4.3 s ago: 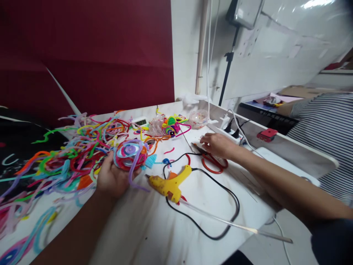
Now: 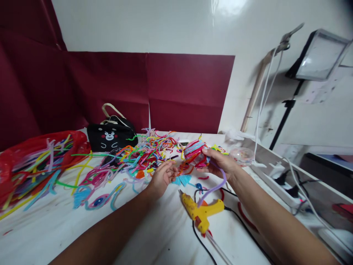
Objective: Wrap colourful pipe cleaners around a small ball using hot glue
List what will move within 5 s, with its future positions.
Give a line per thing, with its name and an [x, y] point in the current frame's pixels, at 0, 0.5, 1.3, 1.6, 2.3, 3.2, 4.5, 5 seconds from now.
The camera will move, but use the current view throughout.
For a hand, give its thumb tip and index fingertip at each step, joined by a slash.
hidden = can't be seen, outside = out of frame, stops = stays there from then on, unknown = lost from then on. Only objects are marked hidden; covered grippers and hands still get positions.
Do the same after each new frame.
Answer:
colourful pipe cleaner ball: [196, 155] [187, 164] [185, 166] [183, 167] [176, 166] [180, 166] stops
left hand: [173, 162]/[173, 163] [179, 159]/[183, 154] [181, 164]/[183, 156] [177, 164]/[182, 155] [166, 158]/[176, 155] [171, 164]/[179, 152] [183, 164]/[179, 153] [186, 167]/[180, 155]
right hand: [195, 152]/[197, 152] [182, 172]/[185, 153] [180, 180]/[181, 152] [178, 182]/[181, 153] [192, 162]/[196, 162] [184, 168]/[185, 157] [179, 181]/[183, 149] [180, 181]/[182, 149]

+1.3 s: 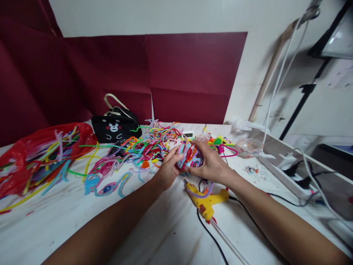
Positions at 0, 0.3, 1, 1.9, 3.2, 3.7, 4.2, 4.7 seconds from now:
colourful pipe cleaner ball: [189, 157] [187, 158] [180, 156] [184, 156] stops
left hand: [185, 154]/[187, 147] [181, 154]/[186, 146] [170, 149]/[180, 146] [174, 154]/[183, 143] [188, 154]/[183, 143] [190, 158]/[184, 145] [188, 156]/[183, 143] [192, 156]/[182, 144]
right hand: [184, 170]/[185, 143] [182, 172]/[185, 144] [196, 152]/[200, 152] [188, 159]/[189, 148] [183, 171]/[187, 139] [185, 172]/[186, 140] [184, 171]/[184, 139] [185, 172]/[182, 140]

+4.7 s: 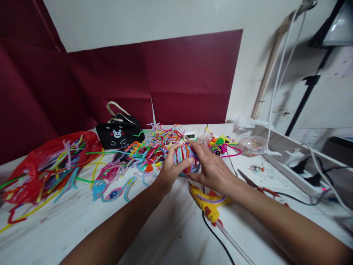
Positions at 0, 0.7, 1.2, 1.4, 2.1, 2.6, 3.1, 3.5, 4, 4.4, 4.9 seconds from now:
left hand: [193, 158]/[183, 146] [192, 156]/[180, 146] [184, 150]/[174, 142] [182, 149]/[173, 142] [181, 149]/[173, 139] [184, 152]/[177, 141] [185, 152]/[174, 141] [179, 147]/[170, 140] [181, 147]/[172, 138] [183, 148]/[174, 140] [184, 151]/[176, 142]
right hand: [188, 174]/[183, 142] [187, 172]/[183, 141] [194, 163]/[190, 150] [193, 159]/[192, 149] unknown

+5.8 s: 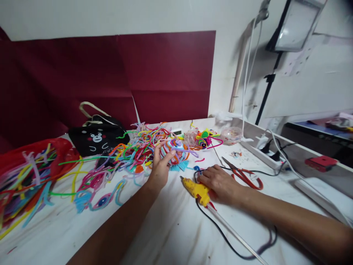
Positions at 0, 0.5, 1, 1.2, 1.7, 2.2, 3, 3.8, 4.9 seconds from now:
colourful pipe cleaner ball: [174, 152] [172, 153] [173, 152] [175, 153] [174, 153] [169, 155] [173, 153] [181, 155] [187, 159]
yellow hot glue gun: [197, 191] [214, 169] [214, 156] [214, 158] [215, 160] [210, 188] [206, 196] stops
left hand: [176, 150]/[165, 143] [175, 151]/[163, 144] [182, 157]/[168, 144] [183, 159]/[171, 144] [183, 157]/[170, 144] [167, 147]/[160, 144] [170, 147]/[164, 144] [178, 151]/[170, 141] [185, 155]/[182, 144]
right hand: [207, 189]/[198, 186] [211, 176]/[207, 174] [214, 168]/[211, 167] [214, 169]/[214, 170] [215, 170]/[211, 171] [214, 189]/[206, 189] [208, 174]/[200, 162] [176, 167]/[179, 139] [190, 171]/[180, 140]

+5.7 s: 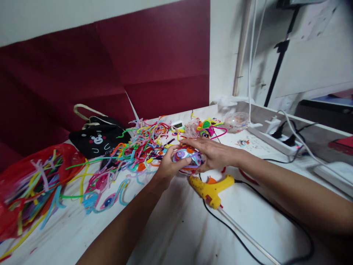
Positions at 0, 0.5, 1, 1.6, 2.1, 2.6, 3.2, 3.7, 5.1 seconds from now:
left hand: [191, 157]/[183, 148] [189, 156]/[181, 145] [190, 158]/[181, 146] [187, 157]/[181, 148] [186, 157]/[180, 147] [186, 157]/[181, 148] [186, 157]/[181, 148] [186, 157]/[180, 149] [182, 156]/[178, 148]
right hand: [194, 171]/[176, 142] [193, 163]/[182, 140] [188, 151]/[190, 153] [188, 154]/[192, 155] [188, 154]/[191, 156] [187, 154]/[190, 155] [188, 154]/[190, 155] stops

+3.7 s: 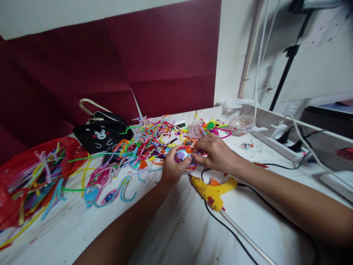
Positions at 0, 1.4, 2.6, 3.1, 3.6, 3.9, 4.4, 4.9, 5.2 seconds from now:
left hand: [189, 157]/[184, 149] [185, 155]/[181, 147] [185, 156]/[182, 149] [184, 155]/[179, 148] stops
right hand: [192, 154]/[193, 156] [191, 152]/[192, 157] [189, 155]/[191, 162] [189, 156]/[191, 161] [188, 157]/[189, 163] [187, 157]/[189, 164] [188, 158]/[189, 165] [187, 159]/[188, 163] [187, 160]/[186, 162]

